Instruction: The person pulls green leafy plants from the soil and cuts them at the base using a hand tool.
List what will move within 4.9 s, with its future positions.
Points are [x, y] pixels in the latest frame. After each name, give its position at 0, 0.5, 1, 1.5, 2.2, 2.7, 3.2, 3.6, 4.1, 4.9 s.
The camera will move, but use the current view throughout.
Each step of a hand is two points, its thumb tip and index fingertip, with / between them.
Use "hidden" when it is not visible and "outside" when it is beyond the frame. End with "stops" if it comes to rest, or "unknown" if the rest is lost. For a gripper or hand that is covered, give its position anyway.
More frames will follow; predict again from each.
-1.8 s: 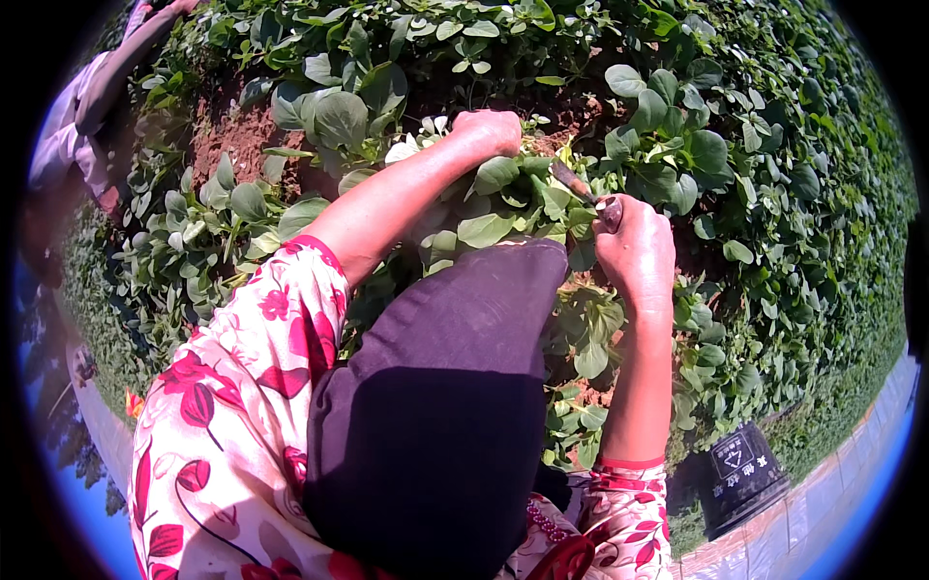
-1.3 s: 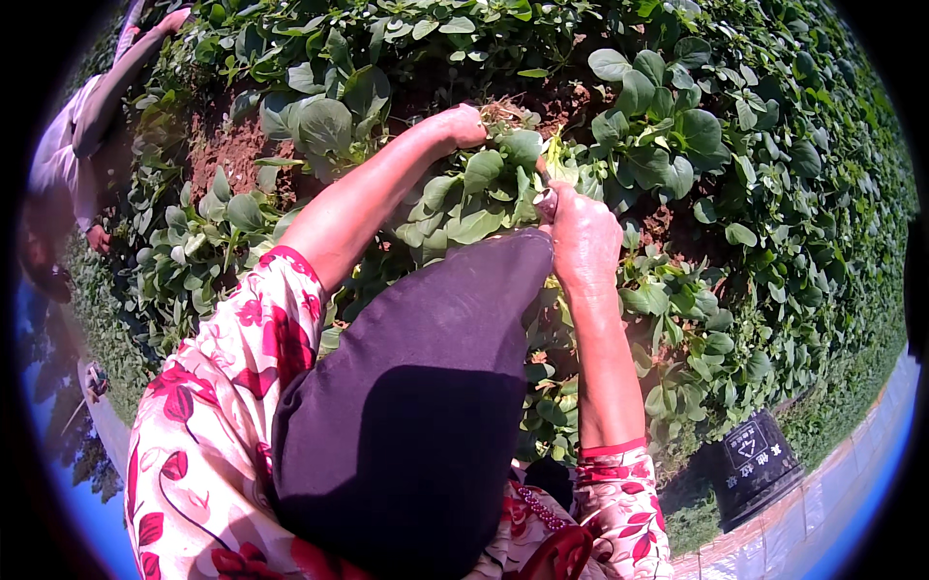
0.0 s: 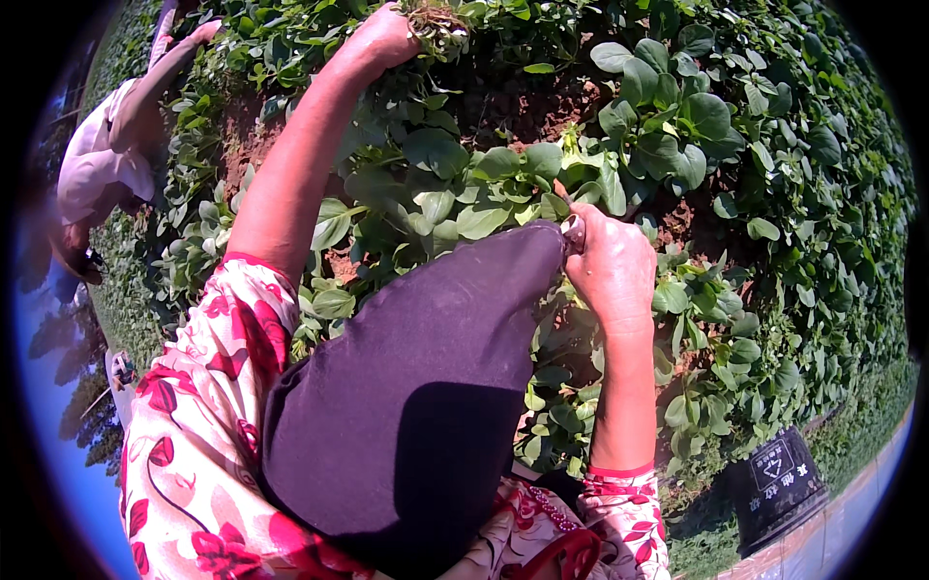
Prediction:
narrow metal weeding tool: [568, 212] [565, 173] [550, 161] [587, 215] [594, 157] [593, 159] [569, 160] [659, 203] [639, 194] [647, 194]
bunch of leafy plants with roots: [424, 41] [513, 116] [502, 99] [482, 139] [446, 134] [446, 134] [446, 134] [446, 134] [446, 134] hidden
left hand: [444, 32]/[456, 23] [509, 122]/[503, 118] [512, 96]/[511, 88] [495, 105]/[495, 88] [554, 169]/[561, 149] [549, 157]/[544, 152] [539, 130]/[535, 120] [520, 16]/[525, 11] [623, 124]/[629, 117] [559, 147]/[565, 140]
right hand: [579, 245]/[577, 221] [592, 223]/[583, 199] [567, 200]/[568, 179] [606, 253]/[607, 231] [613, 195]/[614, 185] [600, 182]/[605, 178] [596, 197]/[597, 183] [668, 265]/[679, 241] [653, 246]/[656, 217] [661, 233]/[655, 215]

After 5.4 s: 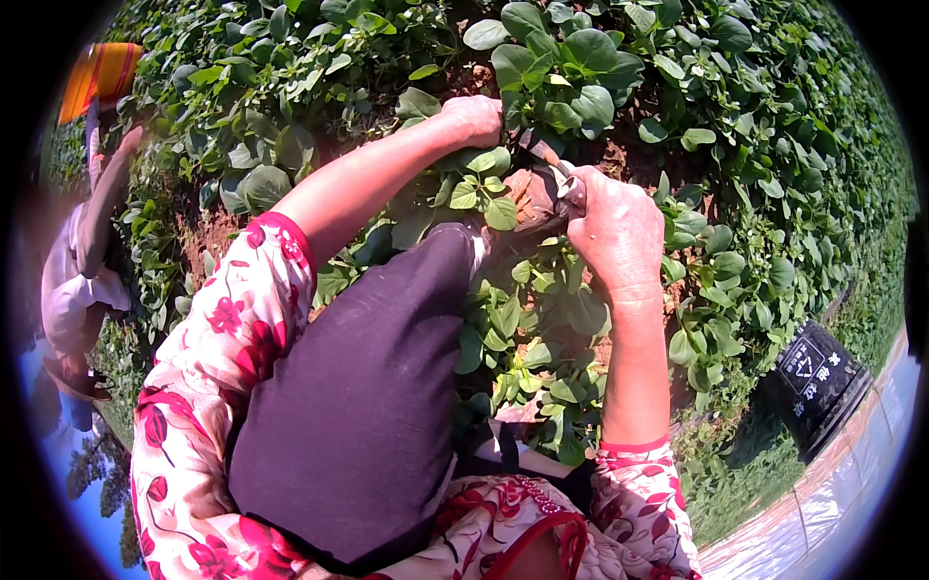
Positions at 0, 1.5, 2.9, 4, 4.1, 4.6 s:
narrow metal weeding tool: [552, 159] [577, 172] [543, 177] [581, 157] [569, 160] [532, 159]
small handful of weed sprigs: hidden hidden [511, 124] [473, 130] stops
left hand: [497, 138]/[498, 121] [492, 130]/[493, 116] [513, 119]/[512, 107] [471, 161]/[463, 154] [486, 140]/[487, 133] [486, 113]/[473, 103]
right hand: [589, 207]/[578, 187] [584, 180]/[587, 176] [552, 201]/[550, 186] [579, 168]/[583, 147] [576, 178]/[577, 158] [540, 175]/[535, 160]

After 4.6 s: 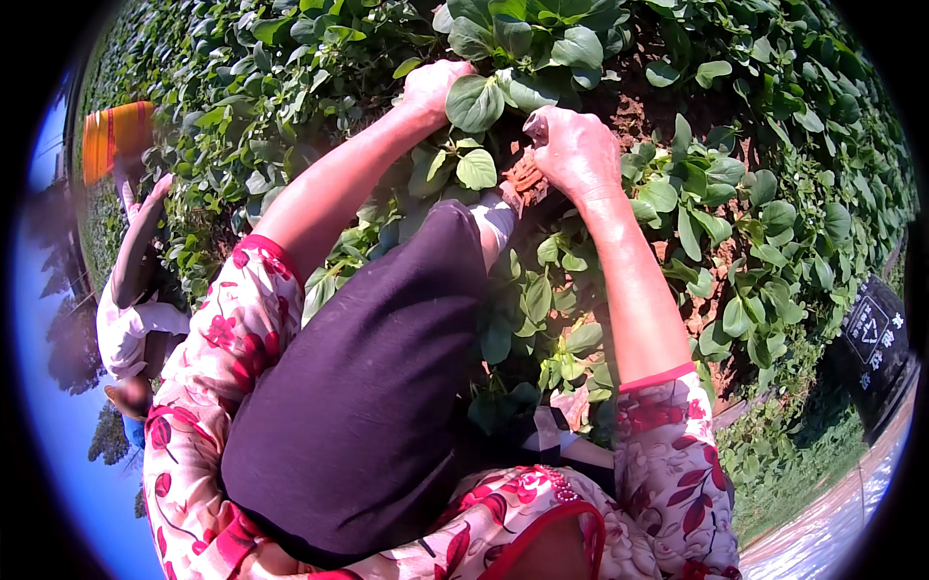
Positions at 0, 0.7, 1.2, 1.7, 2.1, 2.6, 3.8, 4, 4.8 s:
narrow metal weeding tool: [534, 129] [521, 164] [542, 181] [514, 201] [521, 165] [513, 173] [535, 169] [516, 122] [515, 156]
small handful of weed sprigs: [476, 112] [481, 110] [472, 52] [465, 122] [472, 125] [470, 113] [357, 24] [368, 32] [377, 82]
left hand: [482, 93]/[468, 85] [478, 132]/[471, 124] [485, 78]/[468, 80] [456, 152]/[444, 134] [461, 149]/[450, 135] [463, 137]/[457, 137] [362, 39]/[355, 59] [392, 53]/[378, 64] [396, 93]/[389, 107]
right hand: [546, 145]/[538, 130] [534, 182]/[533, 174] [564, 211]/[557, 199] [541, 249]/[536, 226] [543, 209]/[539, 191] [532, 202]/[527, 190] [555, 193]/[552, 172] [530, 144]/[525, 123] [547, 179]/[527, 154]

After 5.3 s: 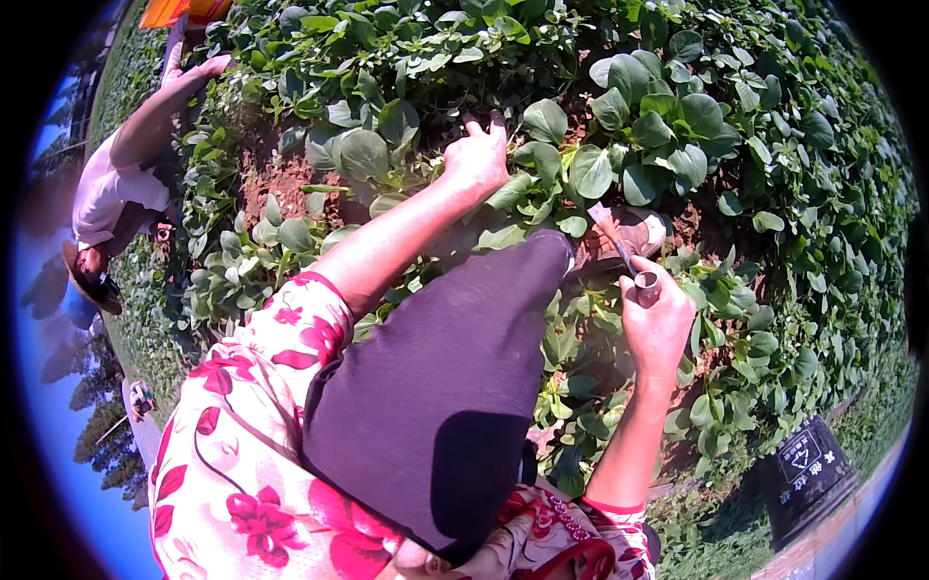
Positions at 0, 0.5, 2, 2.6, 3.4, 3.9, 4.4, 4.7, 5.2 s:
narrow metal weeding tool: [620, 246] [622, 249] [572, 478] [530, 422] [563, 412] [556, 412] [539, 438] [529, 457] [529, 457]
bunch of leafy plants with roots: [443, 167] [456, 167] outside outside outside [534, 574] outside outside outside
left hand: [518, 172]/[490, 124] [495, 164]/[496, 109] unknown
right hand: [629, 281]/[636, 260] [633, 286]/[643, 267] [587, 464]/[605, 456] [551, 391]/[561, 376] [562, 386]/[593, 370] [559, 379]/[579, 363] [577, 393]/[595, 382] [661, 522]/[700, 457] [667, 499]/[675, 470]

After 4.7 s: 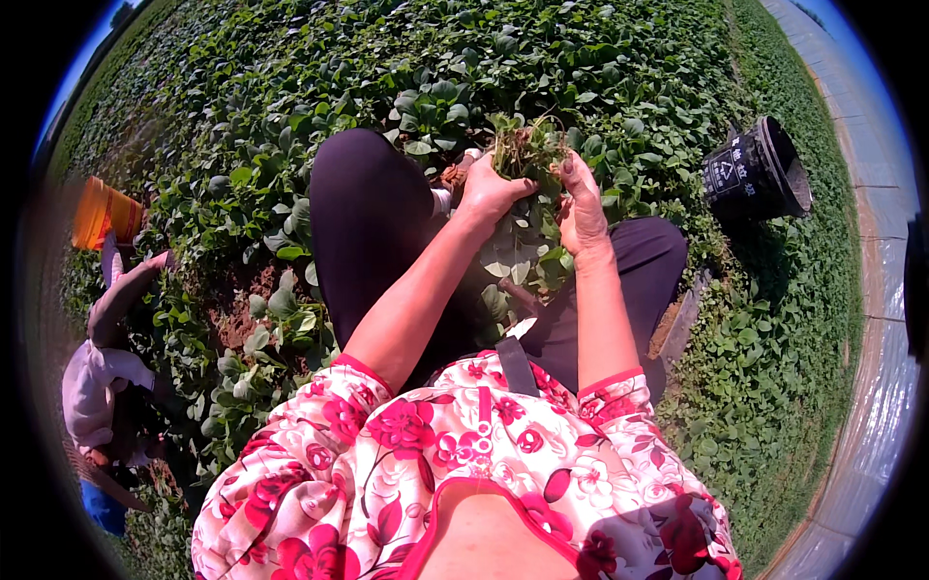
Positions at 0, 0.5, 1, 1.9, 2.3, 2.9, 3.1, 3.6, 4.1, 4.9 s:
narrow metal weeding tool: [520, 294] [520, 294] [520, 294] [520, 294] [520, 294] [520, 294] [485, 296] [525, 234] [421, 107] [400, 122]
bunch of leafy plants with roots: [527, 181] [562, 206] [654, 230] [584, 216] [703, 195] [800, 158] hidden hidden hidden hidden
left hand: [540, 187]/[533, 157] [528, 169]/[529, 156] [503, 161]/[516, 160] [565, 165]/[580, 179] [541, 174]/[539, 160] [524, 151]/[537, 145] [484, 132]/[502, 125] [239, 152]/[255, 137] [352, 94]/[356, 93] [387, 174]/[384, 167]
right hand: [568, 165]/[563, 154] [593, 191]/[571, 177] [686, 199]/[674, 179] [549, 213]/[554, 192] [708, 172]/[696, 157] [527, 250]/[538, 238] [497, 305]/[498, 299] [547, 244]/[555, 239] [462, 139]/[464, 132] [418, 153]/[413, 148]

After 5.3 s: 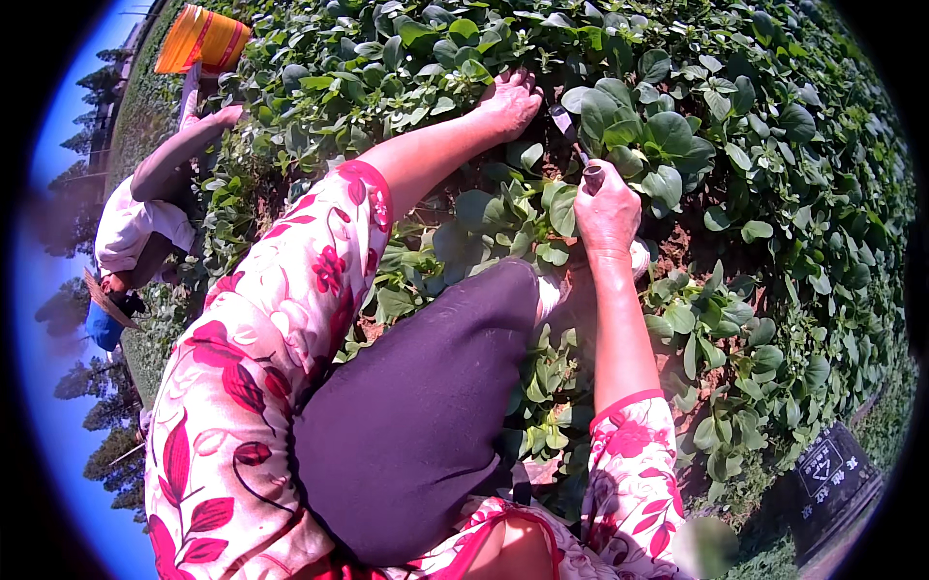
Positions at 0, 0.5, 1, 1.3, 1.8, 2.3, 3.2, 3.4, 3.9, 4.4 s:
narrow metal weeding tool: [579, 148] [553, 152] [552, 111] [550, 178] [547, 161] [541, 158] [530, 137] [529, 156] [536, 159] [537, 175]
left hand: [531, 115]/[529, 104] [507, 105]/[506, 103] [498, 105]/[498, 103] [514, 151]/[508, 131] [493, 139]/[499, 128] [502, 120]/[500, 118] [483, 115]/[488, 111] [473, 119]/[475, 113] [472, 124]/[470, 128] [441, 149]/[453, 142]
right hand: [589, 180]/[593, 166] [562, 186]/[562, 169] [559, 137]/[559, 128] [565, 208]/[568, 193] [549, 184]/[550, 169] [543, 171]/[541, 158] [530, 156]/[527, 145] [529, 175]/[525, 162] [534, 173]/[531, 161] [536, 193]/[535, 178]

